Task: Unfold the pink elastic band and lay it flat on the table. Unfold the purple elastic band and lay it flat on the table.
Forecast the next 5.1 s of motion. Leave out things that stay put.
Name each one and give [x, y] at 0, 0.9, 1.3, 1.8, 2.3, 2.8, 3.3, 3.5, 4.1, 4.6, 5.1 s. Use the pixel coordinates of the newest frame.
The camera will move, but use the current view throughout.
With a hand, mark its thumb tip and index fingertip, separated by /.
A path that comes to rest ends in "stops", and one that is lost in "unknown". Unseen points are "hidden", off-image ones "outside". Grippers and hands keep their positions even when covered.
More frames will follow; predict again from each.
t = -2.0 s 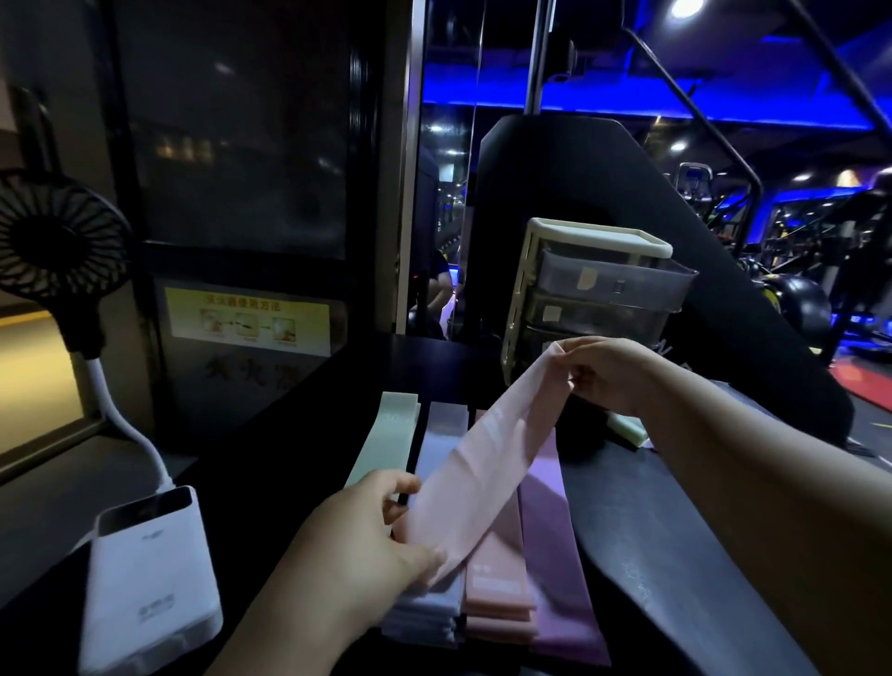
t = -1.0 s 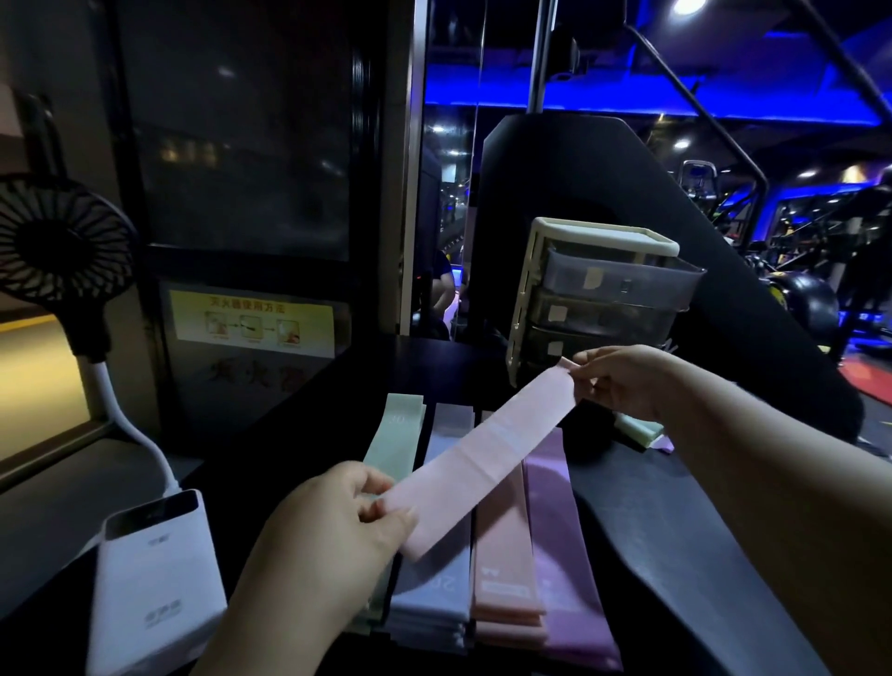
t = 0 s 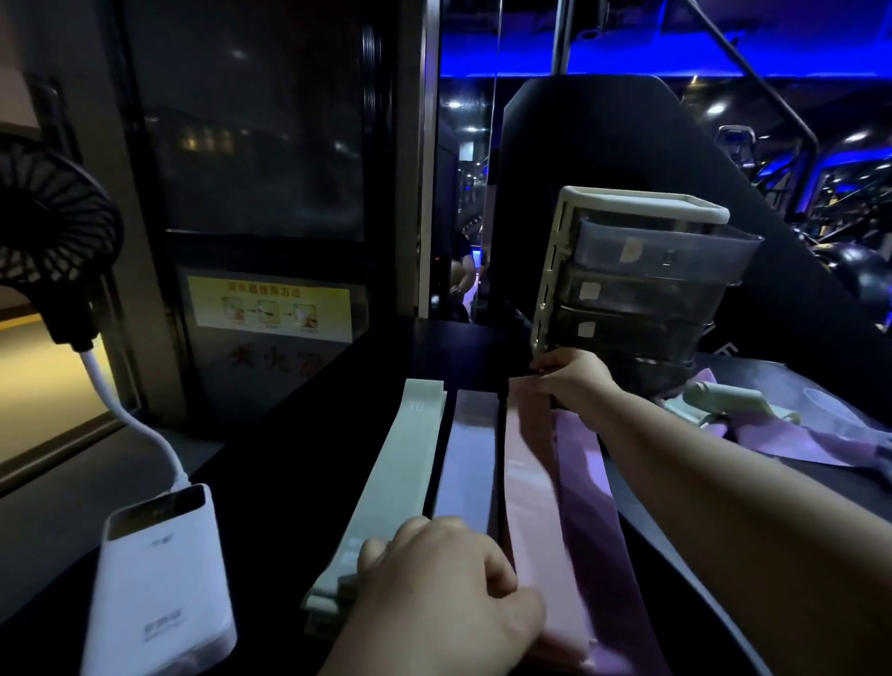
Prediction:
bluish purple elastic band: [843, 418] [843, 418] [843, 418] [843, 418] [843, 418] [843, 418] [843, 418] [857, 424] [854, 427] outside outside
green elastic band: [722, 400] [722, 400] [722, 400] [722, 400] [722, 400] [722, 400] [722, 400] outside outside outside [845, 464]
lilac-pink elastic band: [774, 435] [774, 435] [774, 435] [774, 435] [774, 435] [774, 435] [774, 435] [785, 435] [797, 436] [836, 492] [852, 498]
lilac-pink elastic band: [839, 450] [839, 450] [839, 450] [839, 450] [839, 450] [839, 450] [839, 450] [839, 450] [842, 450] outside outside
left hand: [546, 559]/[504, 591] [540, 545]/[496, 538] [541, 546]/[540, 502] [532, 559]/[527, 540] [550, 528]/[534, 518] [725, 500]/[695, 491] [795, 442]/[740, 413] [772, 425]/[716, 376] [768, 419]/[753, 426] [779, 467]/[732, 437] [799, 377]/[792, 370]
right hand: [517, 385]/[529, 370] [523, 400]/[529, 388] [519, 426]/[523, 405] [517, 437]/[519, 404] [576, 443]/[574, 414] [747, 481]/[741, 455] [874, 460]/outside [842, 455]/[879, 406] [854, 451]/[852, 446] [881, 519]/outside outside/[843, 358]

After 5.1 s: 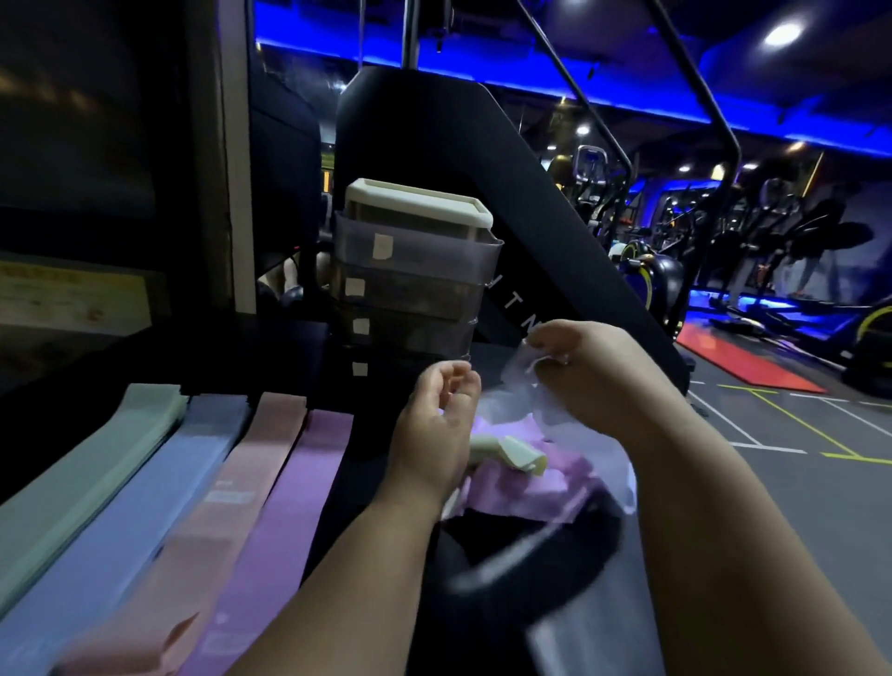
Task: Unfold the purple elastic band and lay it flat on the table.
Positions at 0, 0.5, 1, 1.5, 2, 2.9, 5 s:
bluish purple elastic band: [564, 418] [533, 445] [522, 470] [511, 459] [516, 464] [569, 434] [621, 417]
left hand: [473, 371]/[475, 365] [504, 398]/[509, 386] [532, 389]/[511, 391] [503, 392]/[512, 399] [510, 392]/[518, 390] [578, 469]/[568, 453] [472, 440]/[474, 434]
right hand: [548, 363]/[512, 353] [534, 378]/[518, 380] [560, 402]/[519, 367] [540, 386]/[541, 361] [522, 398]/[507, 397] [603, 339]/[591, 341] [720, 388]/[723, 391]

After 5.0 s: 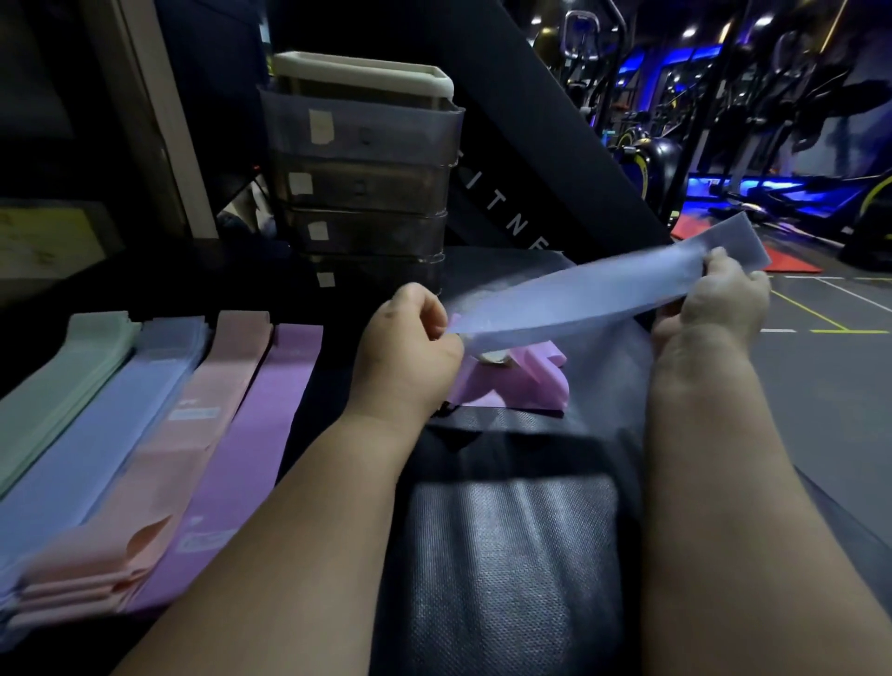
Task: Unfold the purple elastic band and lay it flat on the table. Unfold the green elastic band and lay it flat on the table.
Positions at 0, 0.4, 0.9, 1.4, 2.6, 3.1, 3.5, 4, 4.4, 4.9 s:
bluish purple elastic band: [599, 293] [601, 311] [575, 325] [427, 365] [40, 449] [54, 456] [59, 450] [74, 441] stops
green elastic band: [493, 358] [493, 358] [493, 358] [493, 358] [493, 358] [493, 358] [493, 358] [493, 358] [493, 358] [447, 350]
left hand: [441, 333]/[441, 325] [471, 344]/[479, 310] [491, 328]/[470, 329] [312, 452]/[300, 450] outside outside outside [49, 448]/[15, 458] [264, 421]/[240, 422] [428, 374]/[402, 345]
right hand: [709, 253]/[712, 254] [696, 256]/[698, 258] [658, 280]/[640, 287] [531, 284]/[526, 270] [155, 333]/[171, 318] [155, 341]/[179, 327] [151, 342]/[186, 330] [208, 330]/[228, 326] [430, 308]/[451, 312] [484, 342]/[491, 331]

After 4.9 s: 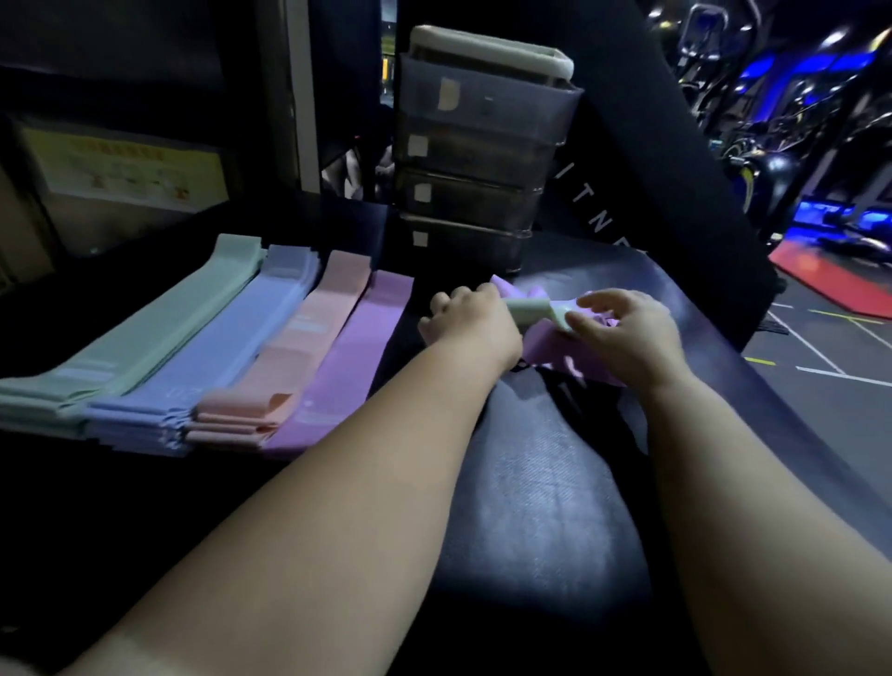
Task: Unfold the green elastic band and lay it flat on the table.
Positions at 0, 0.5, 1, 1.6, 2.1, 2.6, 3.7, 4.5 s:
green elastic band: [531, 312] [522, 308] [559, 275] [539, 253] [525, 255] [533, 283] [552, 329] [635, 292]
left hand: [511, 330]/[489, 302] [525, 316]/[492, 309] [529, 235]/[542, 286] [510, 242]/[507, 225] [514, 255]/[489, 234] [525, 264]/[508, 260] [554, 270]/[554, 266] [555, 327]/[556, 335]
right hand: [566, 312]/[573, 305] [549, 307]/[552, 321] [591, 252]/[577, 252] [559, 287]/[567, 268] [518, 327]/[540, 298] [550, 291]/[550, 304] [556, 289]/[559, 282] [710, 247]/[705, 245]

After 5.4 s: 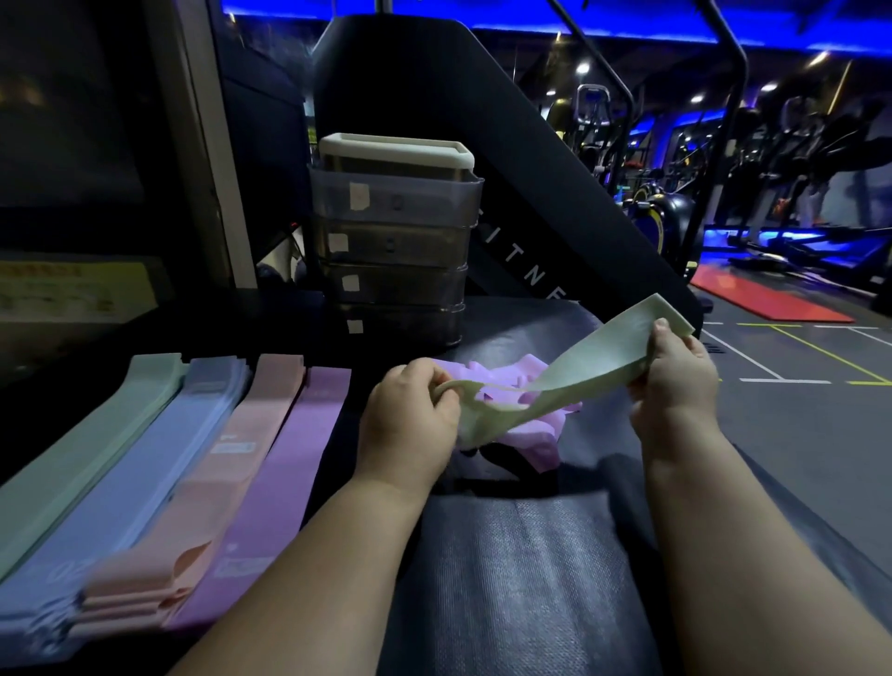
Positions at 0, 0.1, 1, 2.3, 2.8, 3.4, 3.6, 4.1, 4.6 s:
green elastic band: [569, 379] [567, 385] [579, 386] [554, 370] [431, 411] [231, 420] [151, 417] [38, 437] [17, 470]
left hand: [444, 387]/[445, 382] [456, 385]/[446, 398] [472, 429]/[469, 409] [407, 380]/[430, 374] [296, 420]/[282, 379] [59, 471]/[63, 488] outside outside outside
right hand: [659, 319]/[652, 321] [658, 320]/[650, 324] [670, 324]/[659, 326] [659, 337]/[651, 352] [554, 342]/[542, 339] [385, 348]/[386, 338] [313, 335]/[305, 320] [181, 327]/[187, 318] [153, 365]/[147, 361]

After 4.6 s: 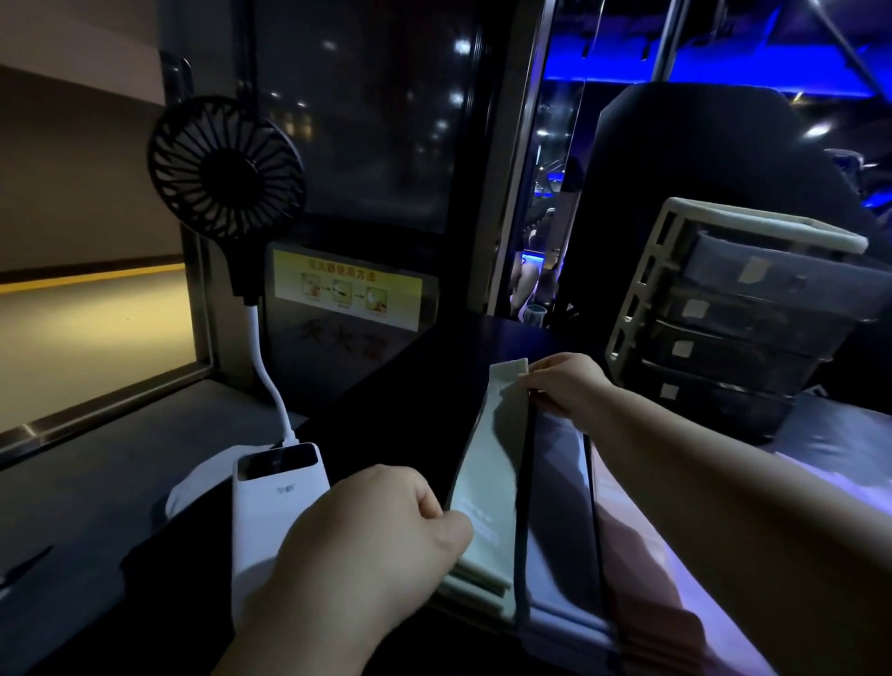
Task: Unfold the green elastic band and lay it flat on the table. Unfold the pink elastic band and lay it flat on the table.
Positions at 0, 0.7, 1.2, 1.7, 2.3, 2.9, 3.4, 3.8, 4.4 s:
lilac-pink elastic band: [817, 502] [817, 502] [817, 502] [817, 502] [817, 502] [871, 510] [887, 506] outside outside
left hand: [458, 500]/[440, 529] [451, 505]/[431, 514] [540, 453]/[500, 481] [812, 543]/[763, 545] [866, 565]/[808, 509] [881, 488]/[875, 508] outside outside outside
right hand: [514, 387]/[519, 384] [510, 395]/[534, 403] [550, 386]/[578, 404] [834, 456]/[878, 492] outside outside outside/[890, 531] outside outside

